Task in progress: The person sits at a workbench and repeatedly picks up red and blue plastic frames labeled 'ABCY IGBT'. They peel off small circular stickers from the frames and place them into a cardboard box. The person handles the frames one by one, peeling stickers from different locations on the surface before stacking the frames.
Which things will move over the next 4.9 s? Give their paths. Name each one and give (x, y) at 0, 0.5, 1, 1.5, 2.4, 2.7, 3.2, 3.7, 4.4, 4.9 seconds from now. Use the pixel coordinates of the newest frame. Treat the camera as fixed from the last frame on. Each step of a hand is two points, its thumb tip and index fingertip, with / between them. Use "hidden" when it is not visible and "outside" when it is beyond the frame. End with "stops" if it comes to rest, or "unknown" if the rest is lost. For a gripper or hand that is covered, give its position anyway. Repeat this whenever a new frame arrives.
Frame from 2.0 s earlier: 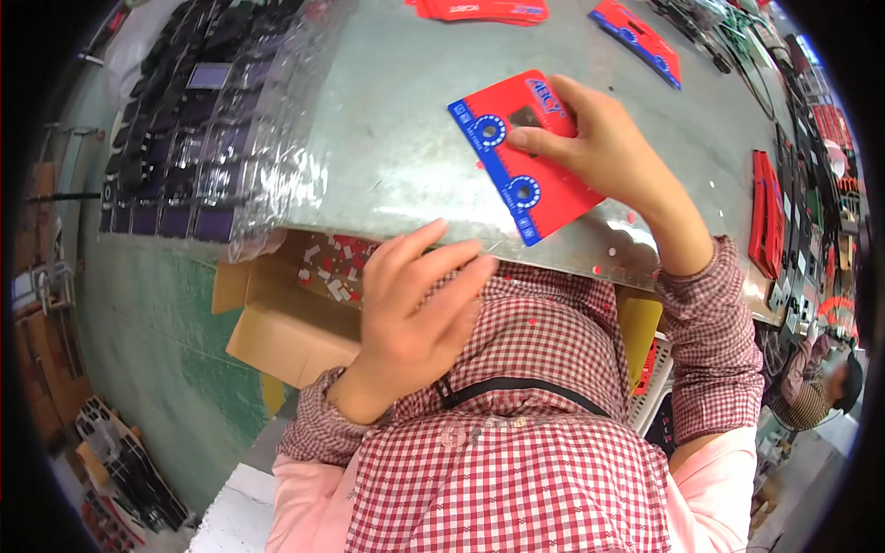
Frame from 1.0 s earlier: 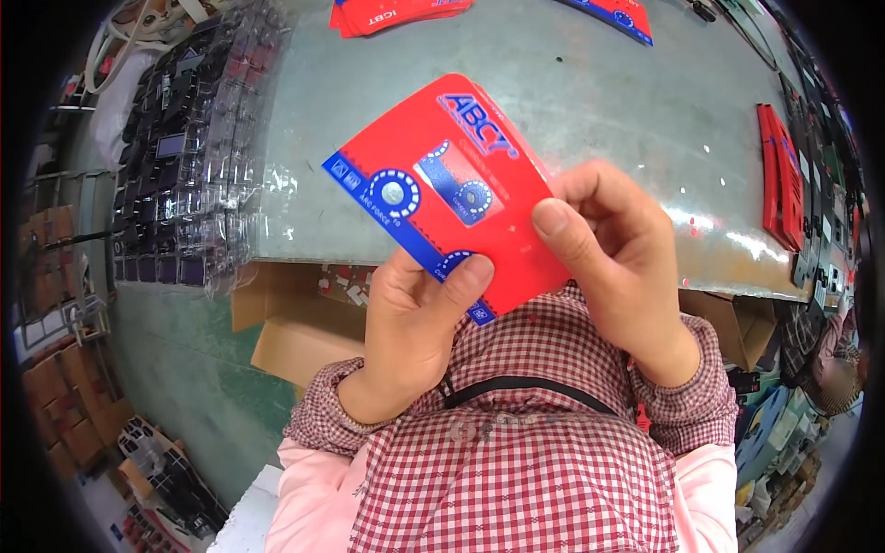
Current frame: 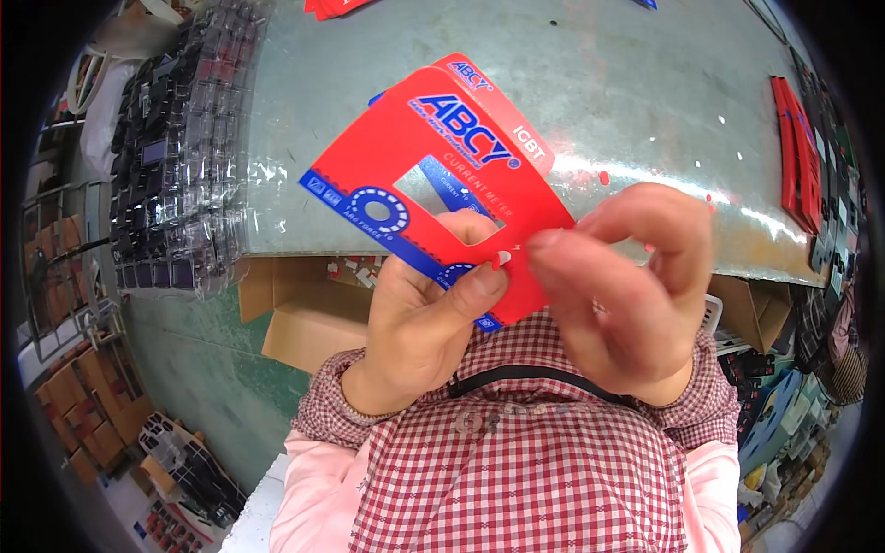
red and blue plastic frame: (442, 196) (446, 200) (452, 203) (449, 229) (411, 216) (398, 201) (310, 146) stops
red and blue plastic frame: (477, 97) (477, 97) (477, 97) (477, 97) (477, 97) (477, 97) (477, 97) (490, 205) (480, 246) (471, 241)
left hand: (493, 272)/(500, 231) (493, 290)/(502, 233) (500, 289)/(504, 229) (523, 291)/(530, 247) (477, 273)/(492, 233) (458, 254)/(466, 213) (362, 199)/(280, 141) (454, 266)/(478, 233) (516, 305)/(530, 266) (513, 299)/(531, 277)
right hand: (543, 264)/(556, 228) (538, 278)/(536, 243) (542, 252)/(560, 237) (574, 218)/(581, 204) (531, 274)/(531, 242) (528, 237)/(548, 214) (578, 166)/(584, 166) (599, 165)/(583, 151) (562, 263)/(592, 201) (554, 274)/(569, 235)

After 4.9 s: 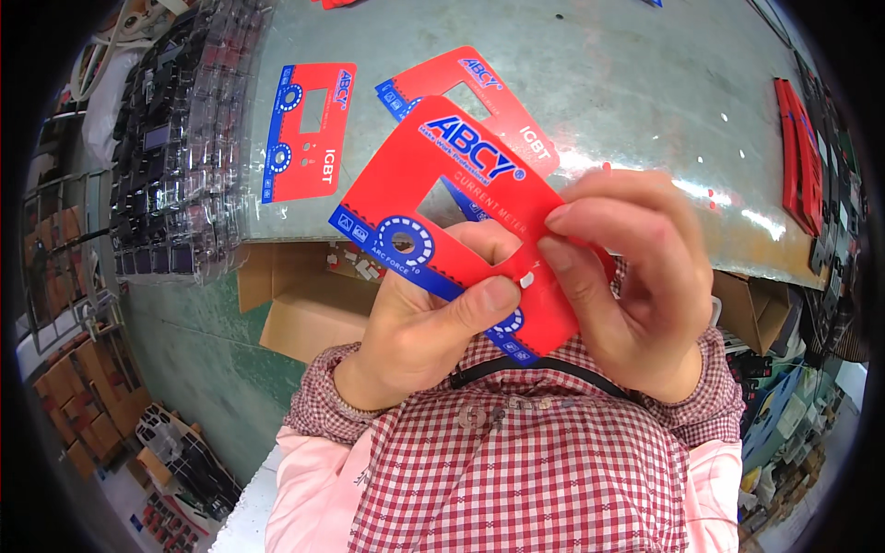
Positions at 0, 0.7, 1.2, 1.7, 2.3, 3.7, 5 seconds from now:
red and blue plastic frame: (467, 221) (441, 218) (448, 233) (431, 218) (352, 166) (322, 118) (322, 118)
red and blue plastic frame: (473, 97) (473, 97) (473, 97) (473, 97) (473, 97) (508, 170) (495, 199)
left hand: (510, 284)/(529, 264) (493, 281)/(503, 242) (513, 270)/(519, 230) (483, 251)/(504, 219) (383, 184)/(373, 154) (513, 259)/(484, 172) (527, 279)/(549, 221)
right hand: (551, 260)/(566, 219) (543, 242)/(557, 229) (559, 217)/(575, 208) (542, 254)/(544, 220) (587, 157)/(583, 146) (595, 168)/(571, 134) (581, 233)/(582, 165)

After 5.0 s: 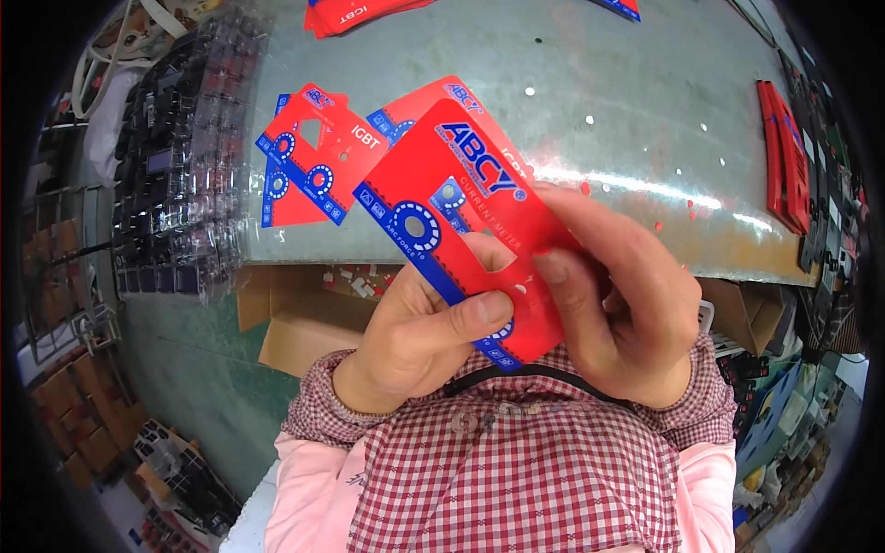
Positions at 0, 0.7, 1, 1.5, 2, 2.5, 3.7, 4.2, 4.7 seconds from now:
red and blue plastic frame: (467, 228) (459, 231) (439, 256) (452, 200) (447, 206) (442, 199) (400, 210) (339, 151) (319, 138)
red and blue plastic frame: (422, 111) (422, 111) (422, 111) (422, 111) (422, 111) (422, 111) (422, 111) (422, 111) (453, 170)
left hand: (502, 297)/(523, 243) (490, 314)/(501, 276) (493, 334)/(502, 301) (476, 298)/(485, 249) (480, 291)/(485, 237) (467, 279)/(470, 228) (479, 294)/(483, 247) (344, 179)/(310, 142) (472, 273)/(444, 176)
right hand: (549, 254)/(546, 193) (549, 270)/(550, 211) (545, 284)/(541, 228) (535, 297)/(558, 246) (530, 278)/(535, 257) (560, 236)/(569, 219) (514, 277)/(534, 256) (571, 195)/(582, 177) (602, 168)/(598, 159)

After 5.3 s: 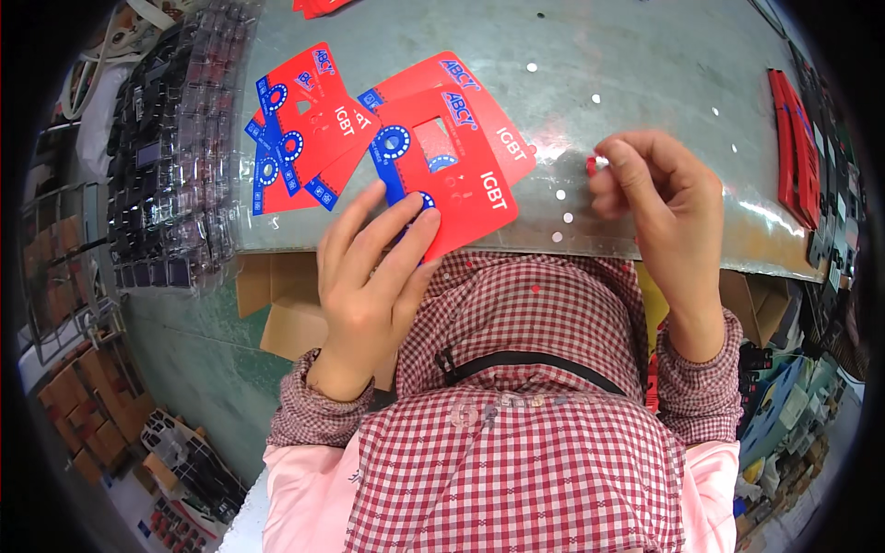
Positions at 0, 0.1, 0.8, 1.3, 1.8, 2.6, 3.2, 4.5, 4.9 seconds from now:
red and blue plastic frame: (442, 174) (446, 176) (446, 228) (456, 231) (444, 235) (436, 197) (434, 192) (404, 190) (312, 136)
left hand: (428, 257)/(430, 215) (436, 260)/(448, 227) (505, 291)/(518, 256) (497, 294)/(523, 258) (497, 306)/(518, 264) (465, 276)/(481, 240) (463, 270)/(477, 235) (467, 275)/(480, 226) (312, 169)/(274, 144)
right hand: (612, 151)/(598, 144) (591, 160)/(577, 145) (546, 234)/(586, 127) (549, 245)/(582, 146) (541, 276)/(560, 192) (524, 281)/(522, 253) (534, 258)/(555, 243) (516, 274)/(539, 259) (581, 177)/(588, 160)

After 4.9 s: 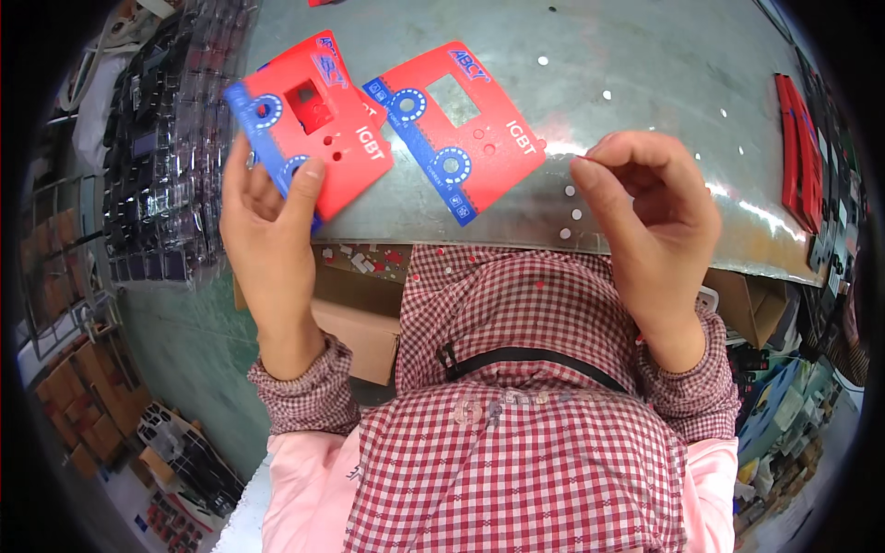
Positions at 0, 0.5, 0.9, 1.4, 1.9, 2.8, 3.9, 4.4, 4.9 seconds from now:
red and blue plastic frame: (312, 127) (383, 115) stops
red and blue plastic frame: (459, 127) (471, 130) (480, 173) (453, 249) (451, 247) (452, 248) (460, 211) (462, 207) (455, 208)
left hand: (311, 161)/(273, 136) (464, 248)/(470, 191) (463, 270)/(463, 255) (501, 295)/(507, 240) (501, 304)/(516, 265) (491, 319)/(512, 280) (497, 301)/(518, 267) (514, 307)/(520, 269) (521, 317)/(534, 274)
right hand: (589, 174)/(598, 156) (610, 151)/(600, 141) (594, 169)/(584, 145) (570, 244)/(608, 124) (563, 261)/(608, 184) (560, 284)/(590, 244) (537, 307)/(562, 301) (581, 256)/(601, 234) (556, 274)/(577, 253)

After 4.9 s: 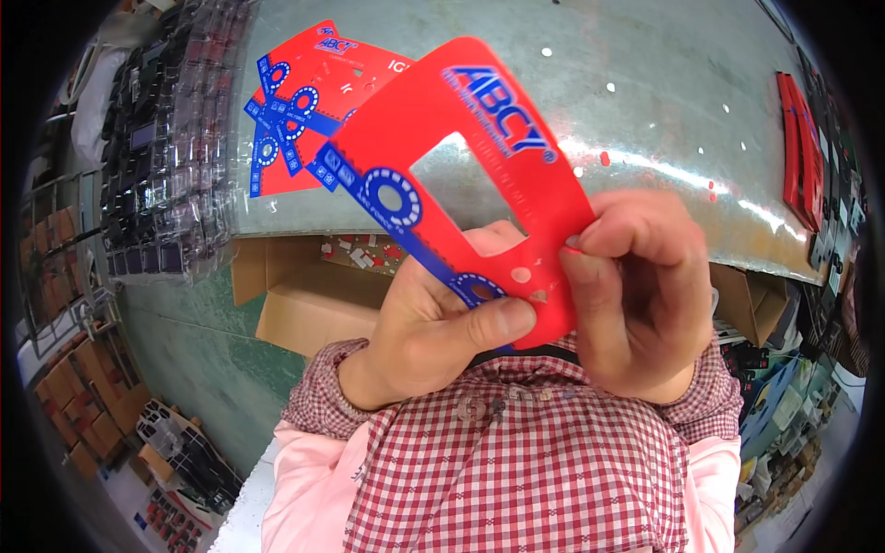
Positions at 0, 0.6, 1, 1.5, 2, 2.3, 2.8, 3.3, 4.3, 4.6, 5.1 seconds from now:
red and blue plastic frame: (463, 194) (447, 174) (315, 97) (318, 101) (323, 96) (333, 97) (308, 237) (302, 144) hidden hidden hidden
stack of red and blue plastic frames: hidden hidden hidden hidden hidden hidden (301, 227) (320, 101) (404, 119) (402, 111) (395, 105)
left hand: (528, 307)/(542, 264) (494, 280)/(503, 219) (298, 136)/(231, 112) (332, 135)/(265, 95) (331, 170)/(274, 121) (298, 232)/(284, 192) (304, 254)/(325, 223) (253, 266)/(257, 181) (357, 68)/(356, 64) (346, 57)/(367, 59) (353, 51)/(361, 59)
right hand: (565, 263)/(588, 241) (558, 280)/(581, 269) (588, 183)/(588, 159) (589, 163)/(587, 151) (581, 131)/(570, 126) (387, 65)/(388, 19) (356, 232)/(304, 185) (440, 189)/(435, 80) (438, 146)/(443, 38) (502, 123)/(509, 39) (502, 59)/(509, 52)

